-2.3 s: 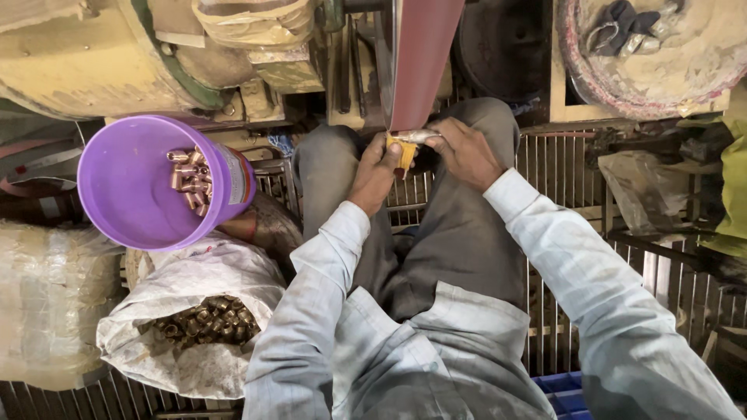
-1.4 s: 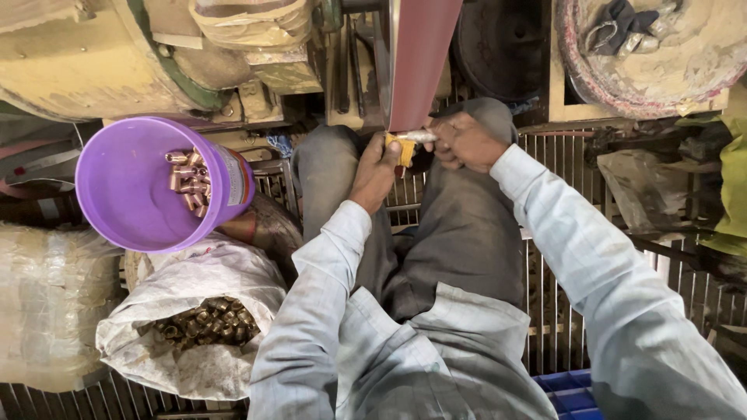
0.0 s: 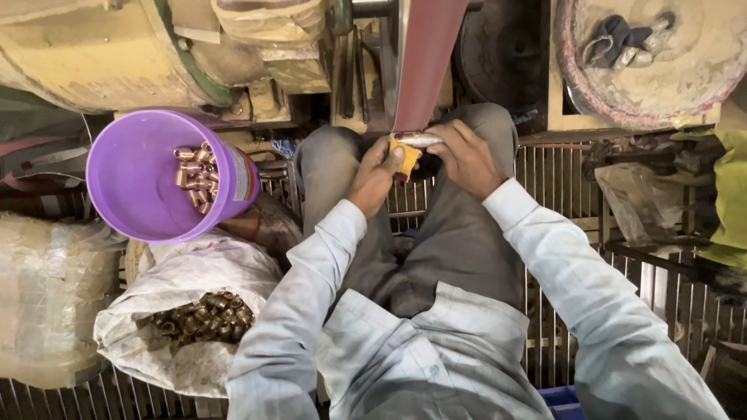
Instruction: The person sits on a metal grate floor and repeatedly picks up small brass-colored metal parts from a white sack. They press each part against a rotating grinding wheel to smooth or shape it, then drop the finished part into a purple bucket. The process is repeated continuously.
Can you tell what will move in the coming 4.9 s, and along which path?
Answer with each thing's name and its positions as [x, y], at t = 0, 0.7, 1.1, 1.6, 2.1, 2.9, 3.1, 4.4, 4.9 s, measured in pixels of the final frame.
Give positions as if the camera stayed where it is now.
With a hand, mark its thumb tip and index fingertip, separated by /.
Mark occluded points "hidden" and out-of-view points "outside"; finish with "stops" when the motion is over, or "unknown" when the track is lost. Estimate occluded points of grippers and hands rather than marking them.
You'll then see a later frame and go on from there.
cloth-wrapped holder tool: [428, 139] [420, 185] [404, 251] [356, 262] [367, 269] [366, 279] [369, 273] [380, 279] [389, 262]
yellow and red abrasive pad: [405, 157] [394, 193] [365, 242] [344, 260] [155, 196] hidden hidden [363, 309] [350, 288]
small brass fitting: [407, 138] [401, 180] [380, 234] [342, 247] hidden hidden hidden hidden hidden
left hand: [401, 147]/[411, 139] [390, 183]/[400, 164] [381, 239]/[387, 216] [329, 232]/[345, 243] [152, 181]/[155, 180] [233, 289]/[212, 286] [237, 286]/[220, 283] [360, 283]/[372, 263] [336, 264]/[360, 244]
right hand: [432, 145]/[429, 130] [435, 176]/[434, 206] [409, 237]/[399, 272] [358, 278]/[367, 257] [370, 282]/[370, 256] [367, 291]/[363, 267] [368, 286]/[366, 265] [385, 289]/[381, 263] [391, 275]/[390, 248]

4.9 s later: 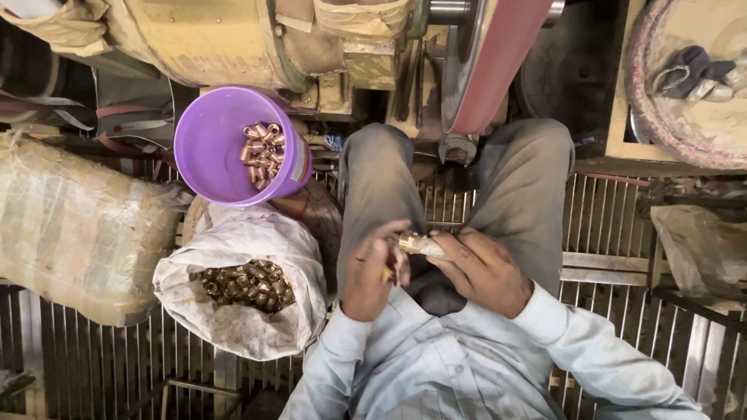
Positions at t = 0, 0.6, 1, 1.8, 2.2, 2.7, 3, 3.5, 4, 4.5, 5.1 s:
cloth-wrapped holder tool: [434, 247] [436, 245] [430, 237] [478, 236] [481, 180] [478, 144] [476, 143] [478, 143] [476, 141] [476, 144] [480, 152]
yellow and red abrasive pad: [392, 266] hidden hidden [442, 232] [449, 185] [451, 152] [448, 153] [450, 153] [449, 153] [452, 153] [449, 160]
small brass fitting: [410, 243] [426, 237] [424, 232] [453, 231] [462, 177] [460, 141] [458, 142] [458, 140] [458, 140] [459, 140] [460, 147]
left hand: [384, 241]/[407, 227] [419, 219]/[423, 231] [416, 217]/[421, 224] [452, 245]/[457, 218] [458, 189]/[466, 178] [461, 148]/[469, 150] [458, 149]/[466, 150] [459, 147]/[468, 150] [459, 147]/[467, 147] [463, 151]/[469, 148] [460, 158]/[467, 152]
right hand: [433, 260]/[438, 232] [435, 257]/[444, 239] [438, 231]/[440, 252] [475, 248]/[475, 230] [486, 188]/[485, 169] [484, 148]/[485, 141] [479, 148]/[483, 138] [482, 150]/[485, 138] [481, 147]/[483, 137] [484, 135]/[484, 159] [486, 158]/[485, 143]

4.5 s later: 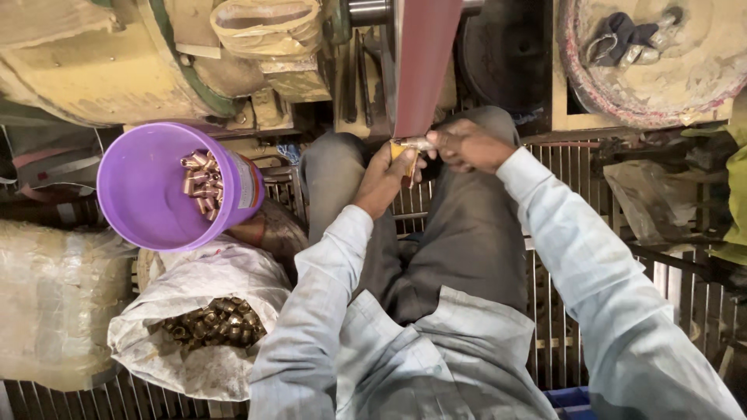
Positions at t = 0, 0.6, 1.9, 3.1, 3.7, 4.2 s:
cloth-wrapped holder tool: [424, 144] [427, 153] [427, 145] [423, 145] [436, 157] [426, 146]
small brass fitting: [406, 142] [407, 151] [407, 144] [404, 146] [414, 157] [407, 147]
left hand: [411, 153]/[418, 148] [409, 162]/[416, 153] [409, 154]/[417, 152] [408, 154]/[415, 152] [416, 170]/[421, 153] [409, 153]/[417, 151]
right hand: [429, 134]/[435, 157] [434, 158]/[431, 143] [431, 150]/[430, 135] [429, 131]/[434, 157] [440, 167]/[437, 148] [431, 151]/[429, 140]

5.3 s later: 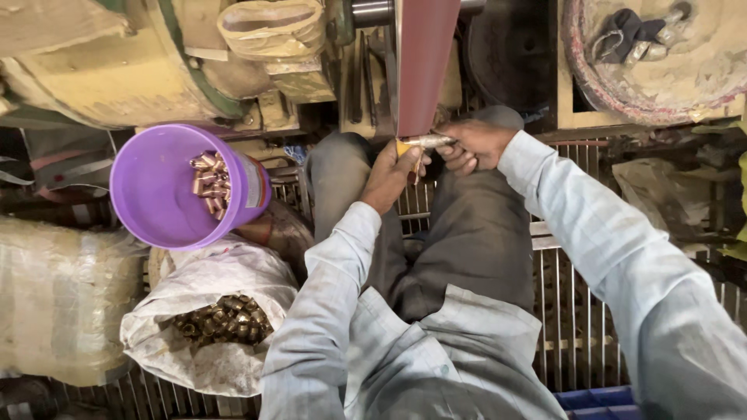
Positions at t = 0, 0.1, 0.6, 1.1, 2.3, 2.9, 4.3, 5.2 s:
cloth-wrapped holder tool: [438, 141] [440, 142] [440, 149] [434, 141] [363, 224] [391, 237] [345, 277] [391, 260]
yellow and red abrasive pad: [405, 150] [405, 153] [409, 159] [409, 152] [276, 213] [120, 288] [303, 298] [349, 263]
small brass fitting: hidden hidden hidden hidden hidden hidden [326, 285] [373, 256]
left hand: [416, 148]/[423, 148] [416, 149]/[423, 148] [421, 160]/[427, 148] [418, 151]/[424, 147] [264, 202]/[274, 200] [105, 269]/[115, 258] [320, 292]/[329, 275] [370, 262]/[381, 251]
right hand: [433, 128]/[452, 148] [430, 129]/[455, 150] [445, 156]/[440, 137] [440, 140]/[441, 139] [371, 231]/[367, 214] [391, 247]/[392, 228] [364, 288]/[345, 259] [422, 270]/[394, 246]

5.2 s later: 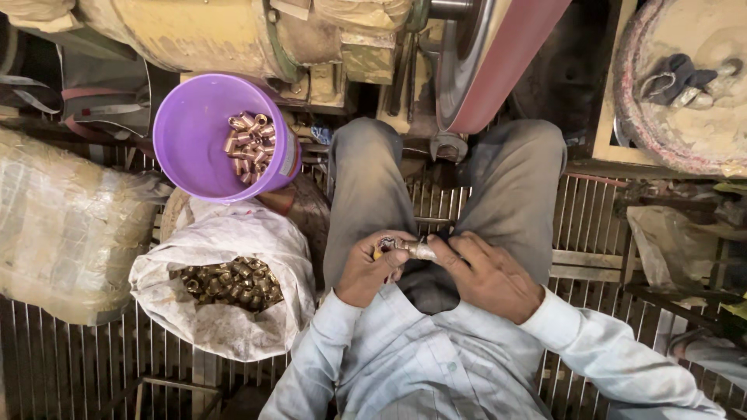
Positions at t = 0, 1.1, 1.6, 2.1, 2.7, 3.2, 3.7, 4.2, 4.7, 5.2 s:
cloth-wrapped holder tool: [426, 252] [426, 252] [437, 250] [428, 249] [426, 242] [477, 237] [477, 234] [482, 172] [477, 147] [475, 146]
yellow and red abrasive pad: [381, 250] [384, 252] [390, 254] [414, 261] [414, 250] [413, 241] [433, 236] [440, 178] [442, 155] [440, 156]
small brass fitting: [407, 246] [404, 243] [411, 249] [417, 246] [420, 239] [455, 233] [453, 230] [456, 169] [456, 145] [454, 146]
left hand: [403, 251]/[412, 244] [404, 249]/[411, 242] [376, 231]/[400, 227] [411, 226]/[416, 245] [414, 222]/[416, 227] [404, 223]/[410, 219] [449, 242]/[452, 217] [456, 181]/[459, 167] [457, 151]/[460, 154] [455, 151]/[459, 154]
right hand: [454, 267]/[433, 239] [422, 259]/[421, 246] [434, 263]/[430, 246] [429, 262]/[448, 248] [429, 223]/[429, 246] [478, 239]/[482, 250] [478, 247]/[477, 222] [480, 182]/[480, 163] [479, 153]/[479, 142] [475, 150]/[473, 139]

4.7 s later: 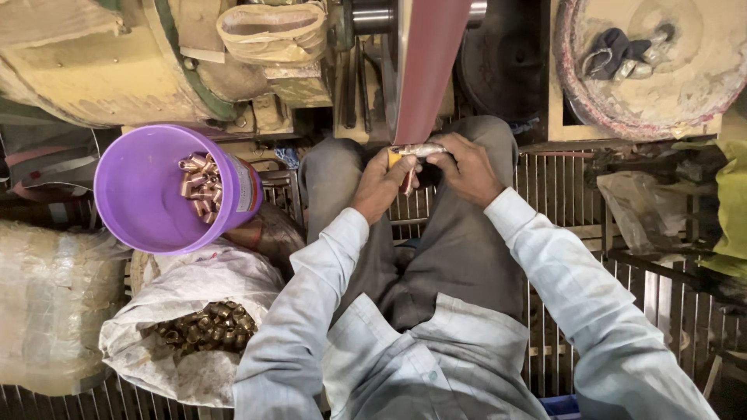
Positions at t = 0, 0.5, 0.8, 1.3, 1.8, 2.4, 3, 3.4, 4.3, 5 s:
left hand: [411, 156]/[415, 157] [410, 155]/[415, 157] [410, 158]/[416, 154] [412, 161]/[415, 159] [416, 173]/[418, 162] [409, 154]/[414, 155] stops
right hand: [433, 156]/[431, 144] [429, 152]/[425, 141] [433, 154]/[430, 141] [433, 152]/[428, 164] [434, 166]/[429, 153] [424, 141]/[428, 156] [426, 138]/[423, 159] [433, 148]/[430, 148] [427, 142]/[433, 151] [424, 140]/[425, 155]

